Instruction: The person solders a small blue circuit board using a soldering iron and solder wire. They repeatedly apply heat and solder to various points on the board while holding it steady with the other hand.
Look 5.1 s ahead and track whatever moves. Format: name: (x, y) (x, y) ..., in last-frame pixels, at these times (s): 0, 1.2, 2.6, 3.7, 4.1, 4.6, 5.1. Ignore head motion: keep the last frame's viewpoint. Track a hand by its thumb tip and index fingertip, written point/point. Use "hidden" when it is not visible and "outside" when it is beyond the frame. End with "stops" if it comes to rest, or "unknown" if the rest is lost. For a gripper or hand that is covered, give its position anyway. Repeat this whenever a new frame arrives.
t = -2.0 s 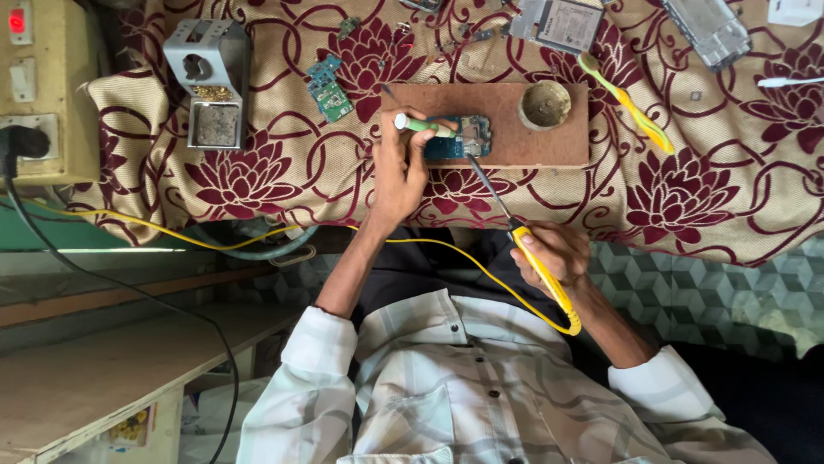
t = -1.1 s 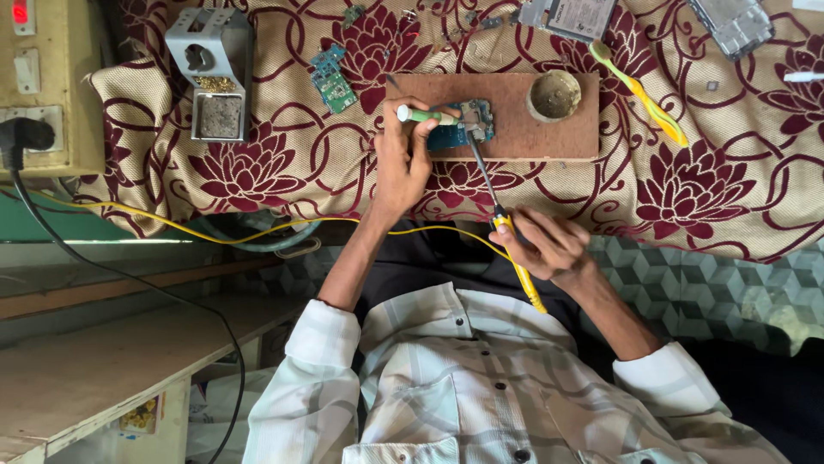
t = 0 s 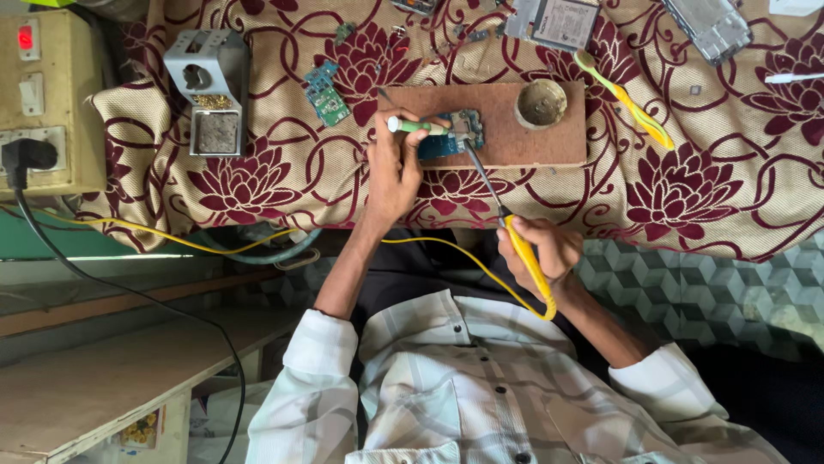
yellow soldering iron: (515, 235) (531, 215) (514, 232) (523, 224) (530, 221) (526, 228) (559, 211)
green screwdriver with white cap: (416, 126) (411, 123) (407, 123) (412, 125) (412, 125) (406, 123) (401, 119)
left hand: (419, 126)/(411, 120) (412, 120)/(404, 116) (410, 122)/(403, 116) (414, 124)/(406, 119) (415, 124)/(406, 118) (408, 122)/(401, 115) (403, 119)/(399, 111)
right hand: (501, 229)/(519, 221) (530, 210)/(539, 211) (501, 228)/(518, 226) (516, 220)/(531, 216) (525, 219)/(533, 212) (514, 226)/(530, 219) (540, 214)/(571, 208)

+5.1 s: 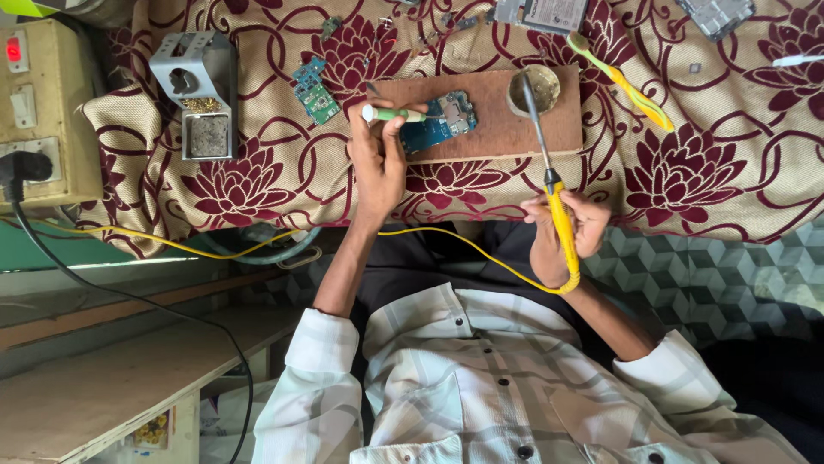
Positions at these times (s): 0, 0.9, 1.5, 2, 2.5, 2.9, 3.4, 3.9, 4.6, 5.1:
yellow soldering iron: (556, 202) (588, 173) (594, 171) (598, 177) (614, 169) (581, 186) (622, 167) (619, 167) (604, 174) (654, 134)
green screwdriver with white cap: (391, 115) (396, 116) (370, 152) (359, 117) (368, 150) (347, 139) (346, 136) (360, 149) (421, 110) (412, 110)
blue phone circuit board: (438, 122) (444, 129) (447, 144) (447, 144) (447, 144) (447, 144) (447, 144) (447, 144) (462, 143) (450, 133)
left hand: (394, 115)/(390, 107) (397, 114)/(390, 102) (374, 164)/(362, 147) (359, 129)/(349, 110) (368, 153)/(361, 140) (346, 147)/(341, 129) (347, 142)/(340, 125) (361, 156)/(356, 142) (419, 111)/(415, 94) (412, 114)/(404, 102)
right hand: (537, 206)/(568, 199) (577, 173)/(593, 168) (586, 166)/(599, 161) (586, 176)/(601, 169) (603, 168)/(619, 160) (580, 186)/(588, 182) (615, 165)/(628, 157) (610, 165)/(623, 157) (598, 173)/(608, 163) (667, 134)/(654, 123)

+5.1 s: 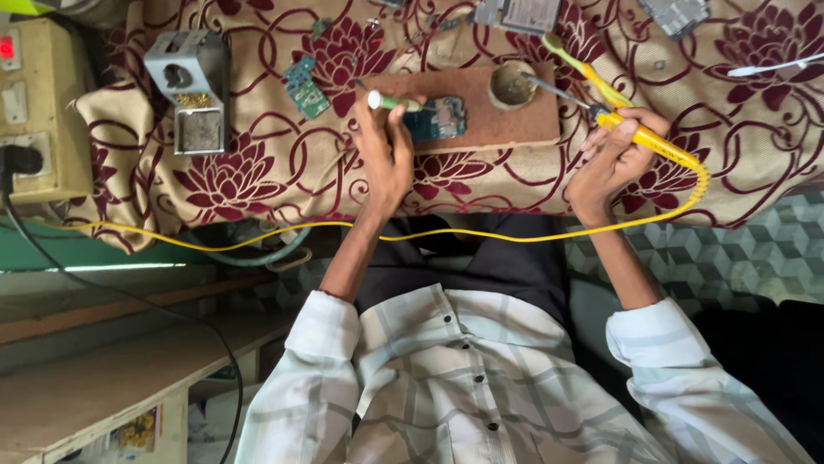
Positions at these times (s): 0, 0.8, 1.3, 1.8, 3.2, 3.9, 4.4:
yellow soldering iron: (621, 126) (601, 114) (595, 117) (574, 170) (555, 174) (539, 182) (540, 185)
left hand: (395, 107)/(387, 95) (400, 121)/(394, 110) stops
right hand: (631, 125)/(620, 117) (605, 99)/(608, 104) (599, 103)/(598, 114) (602, 162)/(582, 150) (573, 168)/(547, 170) (555, 180)/(536, 178) (556, 183)/(535, 181)

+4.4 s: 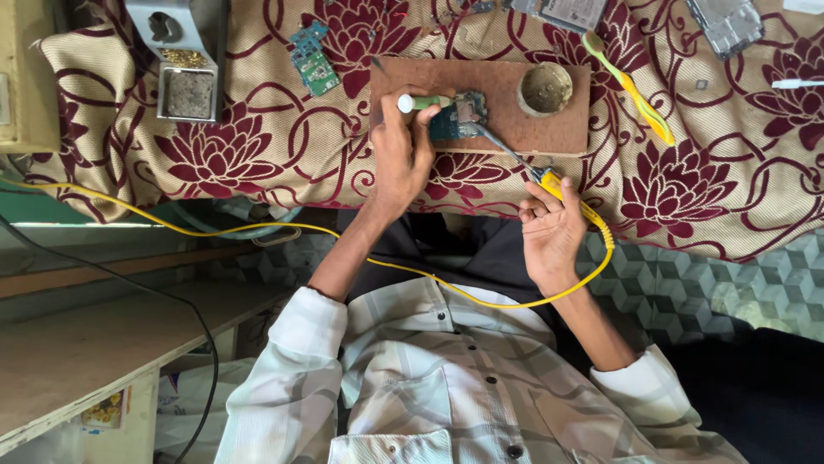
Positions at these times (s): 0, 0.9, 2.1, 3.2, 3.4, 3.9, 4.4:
yellow soldering iron: (556, 187) (525, 214) (555, 199) (630, 154) (629, 149) (598, 128) (578, 113)
blue phone circuit board: (453, 116) (450, 116) (454, 118) (443, 115) (443, 115) (445, 117) (437, 117)
left hand: (425, 107)/(417, 95) (422, 107)/(416, 94) (430, 115)/(427, 103) (421, 110)/(418, 98) (424, 109)/(421, 98) (428, 112)/(426, 110) (427, 113)/(425, 111)
right hand: (574, 186)/(551, 182) (523, 217)/(525, 193) (556, 201)/(557, 182) (642, 173)/(642, 143) (655, 157)/(637, 139) (617, 105)/(598, 119) (590, 88)/(579, 108)

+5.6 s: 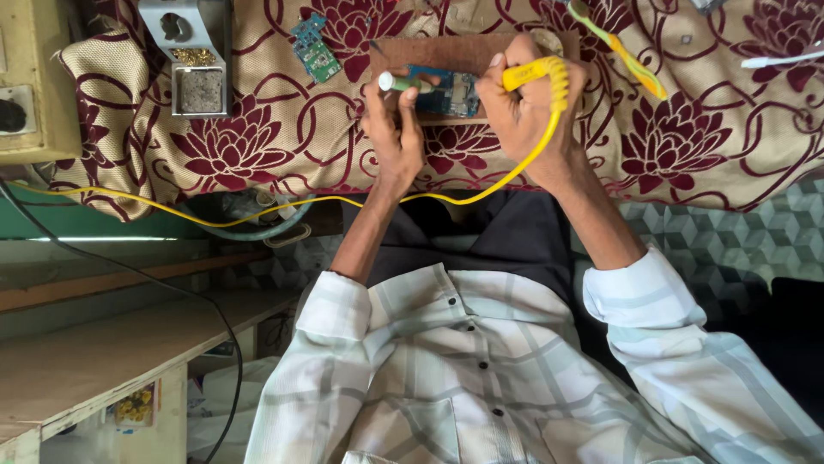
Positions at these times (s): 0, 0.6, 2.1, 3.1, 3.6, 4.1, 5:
yellow soldering iron: (518, 76) (518, 76) (543, 47) (535, 34) (544, 26) (559, 37) (564, 51)
green screwdriver with white cap: (404, 84) (375, 103) (419, 65) (419, 70) (418, 72) (420, 94) (420, 71)
blue phone circuit board: (442, 93) (452, 83) (444, 86) (440, 84) (442, 86) (446, 85) (442, 76)
left hand: (408, 88)/(402, 73) (380, 106)/(368, 89) (414, 74)/(412, 65) (416, 80)/(410, 68) (419, 76)/(411, 68) (402, 107)/(423, 90) (402, 101)/(403, 78)
right hand: (493, 59)/(514, 86) (497, 58)/(517, 74) (559, 34)/(552, 54) (525, 30)/(536, 57) (518, 22)/(537, 53) (529, 30)/(549, 55) (536, 37)/(551, 54)

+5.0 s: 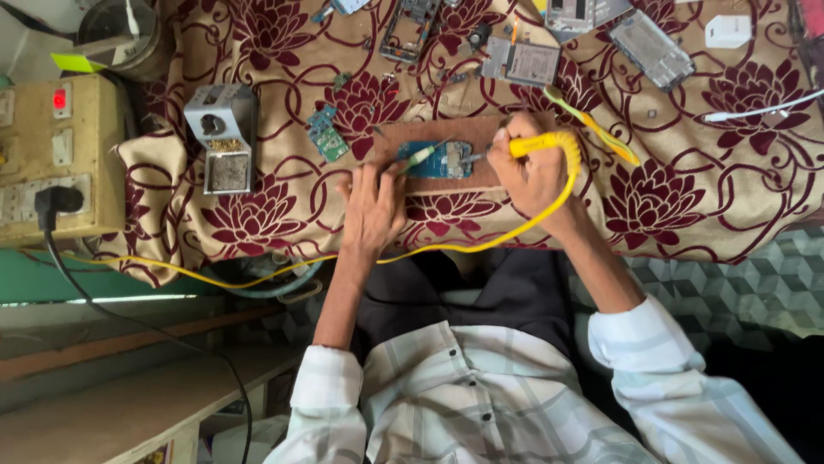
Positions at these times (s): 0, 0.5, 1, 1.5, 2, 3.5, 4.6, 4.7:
yellow soldering iron: (521, 147) (533, 159) (526, 172) (527, 164) (523, 161) (517, 173) (517, 166) (520, 163)
green screwdriver with white cap: (413, 160) (413, 160) (393, 158) (384, 155) (382, 170) (385, 161) stops
left hand: (400, 183)/(400, 166) (392, 172)/(384, 161) (370, 168)/(369, 168) (391, 183)/(378, 180) (398, 207)/(393, 172) (374, 157)/(385, 154) stops
right hand: (498, 137)/(512, 150) (511, 145)/(522, 154) (511, 163)/(516, 167) (516, 150)/(519, 160) (509, 149)/(514, 157) (505, 158)/(512, 166) (504, 154)/(511, 162) (506, 152)/(511, 159)

